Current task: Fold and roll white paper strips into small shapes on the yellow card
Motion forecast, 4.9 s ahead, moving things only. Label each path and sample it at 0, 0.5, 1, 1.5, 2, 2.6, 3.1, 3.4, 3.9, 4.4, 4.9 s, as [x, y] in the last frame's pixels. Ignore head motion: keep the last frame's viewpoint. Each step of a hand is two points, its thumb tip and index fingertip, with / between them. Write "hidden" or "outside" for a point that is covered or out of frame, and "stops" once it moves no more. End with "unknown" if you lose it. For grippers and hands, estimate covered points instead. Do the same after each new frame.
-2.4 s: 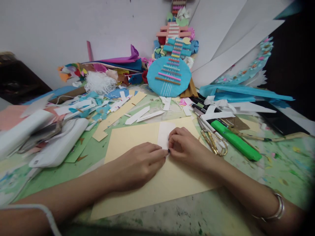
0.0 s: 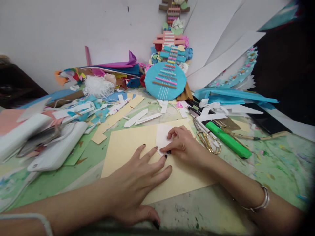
small folded white paper: [163, 138] [163, 139] [164, 139] [163, 138] [165, 140] [167, 134] [165, 135] [164, 145] [163, 143] [162, 140] [164, 143]
left hand: [163, 225]/[173, 172] [157, 180]/[164, 159] [155, 170]/[162, 155] [156, 164]/[159, 154] [156, 156]/[161, 150] [155, 149]/[162, 147] [151, 140]/[155, 140] [154, 150]/[158, 149] [161, 162]/[165, 163] [163, 162]/[165, 156] [159, 158]/[166, 163]
right hand: [169, 149]/[160, 151] [170, 148]/[160, 152] [170, 148]/[160, 152] [169, 149]/[161, 149] [176, 135]/[168, 134] [182, 138]/[178, 141] [178, 136]/[172, 140] [178, 151]/[173, 153] [176, 148]/[170, 154] [174, 151]/[166, 155] [177, 152]/[171, 157]

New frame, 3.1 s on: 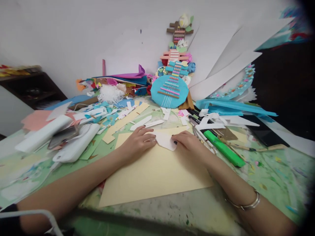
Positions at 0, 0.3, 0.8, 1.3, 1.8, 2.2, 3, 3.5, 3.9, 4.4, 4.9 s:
small folded white paper: [165, 140] [163, 148] [163, 147] [162, 144] [163, 147] [162, 146] [162, 145] [162, 145] [162, 146] [161, 146] [160, 145]
left hand: [152, 144]/[156, 144] [155, 152]/[158, 151] [160, 163]/[163, 165] [161, 163]/[163, 158] [158, 159]/[163, 165] [158, 157]/[165, 159] [158, 155]/[164, 156] [157, 155]/[163, 155] [160, 160]/[162, 161] [162, 179]/[163, 164] [163, 181]/[166, 164]
right hand: [177, 142]/[171, 144] [175, 154]/[171, 156] [174, 152]/[169, 157] [172, 155]/[165, 158] [175, 156]/[169, 160] [175, 156]/[165, 163] [173, 160]/[165, 164] [175, 162]/[165, 166] [175, 162]/[165, 166] [173, 158]/[168, 161] [169, 155]/[165, 158]

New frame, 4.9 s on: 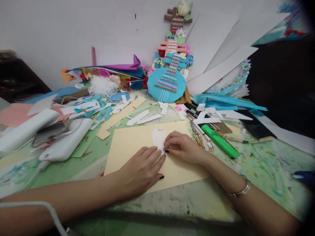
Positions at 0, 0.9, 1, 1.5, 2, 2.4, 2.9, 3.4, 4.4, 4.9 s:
left hand: [163, 175]/[166, 158] [163, 176]/[166, 160] [163, 176]/[165, 160] [162, 176]/[165, 160] [162, 176]/[164, 159] [158, 156]/[162, 152] [158, 149]/[159, 151] [158, 149]/[158, 151] [161, 167]/[161, 158] [170, 196]/[164, 158]

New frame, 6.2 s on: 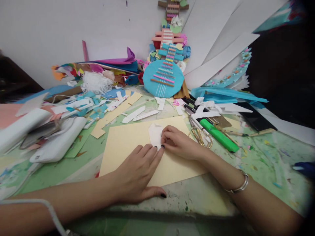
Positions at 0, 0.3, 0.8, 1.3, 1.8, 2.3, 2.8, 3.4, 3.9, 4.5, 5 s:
left hand: [167, 194]/[163, 153] [166, 198]/[165, 155] [167, 200]/[165, 155] [166, 198]/[165, 154] [166, 196]/[165, 153] [151, 148]/[151, 145] [144, 132]/[152, 133] [148, 135]/[152, 135] [151, 139]/[155, 132] [150, 138]/[155, 136] [151, 139]/[157, 137]
right hand: [166, 144]/[164, 145] [166, 144]/[164, 144] [169, 139]/[167, 139] [166, 142]/[166, 139] [169, 142]/[165, 145] [168, 150]/[160, 150] [161, 154]/[158, 158] [166, 144]/[167, 148] [167, 139]/[166, 143] [170, 145]/[170, 138] [173, 131]/[169, 135]

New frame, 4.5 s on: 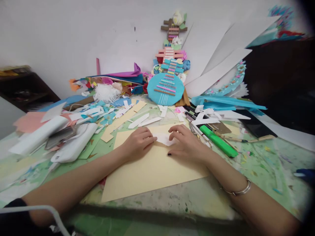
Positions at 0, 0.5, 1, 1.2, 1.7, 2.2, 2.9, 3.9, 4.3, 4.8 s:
left hand: [153, 142]/[157, 141] [154, 143]/[160, 142] [152, 142]/[151, 142] [151, 142]/[152, 143] [151, 144]/[153, 146] [153, 147]/[154, 146] [151, 143]/[152, 143] [151, 143]/[153, 145] stops
right hand: [171, 150]/[171, 142] [174, 137]/[171, 140] [175, 140]/[170, 141] [175, 140]/[171, 141] [176, 140]/[173, 141] [176, 139]/[173, 140] [175, 139]/[174, 140] [175, 142]/[174, 141] stops

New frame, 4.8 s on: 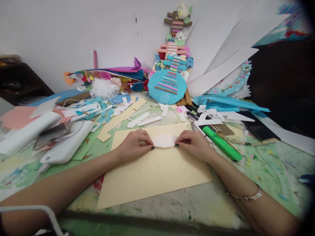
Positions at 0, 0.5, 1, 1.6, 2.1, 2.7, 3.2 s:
left hand: [153, 145]/[154, 147] [152, 144]/[152, 147] [149, 145]/[152, 142] [154, 145]/[162, 146] [157, 152]/[163, 147] [157, 152]/[165, 146] [154, 151]/[158, 149]
right hand: [179, 144]/[175, 145] [179, 143]/[177, 144] [179, 144]/[177, 144] [180, 143]/[172, 144] [176, 151]/[171, 149] [180, 148]/[175, 149] [183, 145]/[176, 148]

